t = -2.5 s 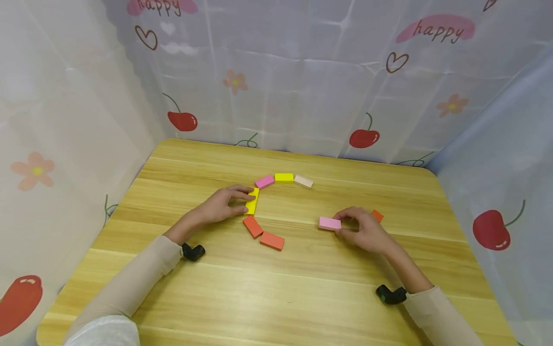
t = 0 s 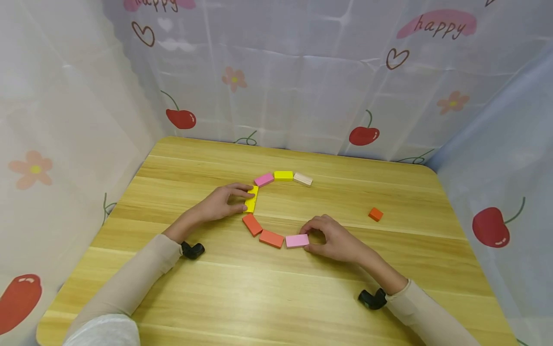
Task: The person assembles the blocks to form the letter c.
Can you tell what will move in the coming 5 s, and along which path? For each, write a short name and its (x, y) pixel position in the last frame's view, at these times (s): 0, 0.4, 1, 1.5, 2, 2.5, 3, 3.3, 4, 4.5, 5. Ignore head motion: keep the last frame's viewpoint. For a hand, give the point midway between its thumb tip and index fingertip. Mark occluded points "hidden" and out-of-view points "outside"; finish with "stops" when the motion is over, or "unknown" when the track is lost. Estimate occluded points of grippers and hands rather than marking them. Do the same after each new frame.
small orange block: (376, 214) (376, 214) (376, 214) (376, 214) (376, 214) (376, 214) (376, 214) (376, 213) (369, 215) (360, 219) (352, 221)
right hand: (305, 242) (305, 242) (310, 239) (331, 230) (360, 216) (376, 213) (377, 215) (377, 214) (371, 216) (363, 219) (356, 222)

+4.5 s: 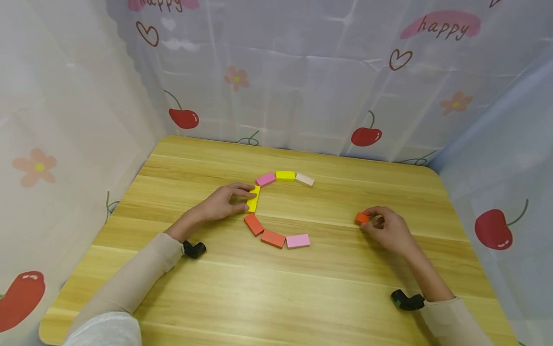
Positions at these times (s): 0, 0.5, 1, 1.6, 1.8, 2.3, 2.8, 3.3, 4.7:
small orange block: (362, 219) (354, 221) (347, 224) (339, 228) (335, 229) (327, 231) (322, 232) (317, 233) (315, 235)
right hand: (365, 220) (357, 222) (350, 226) (342, 229) (339, 230) (330, 233) (323, 234) (319, 234) (324, 231)

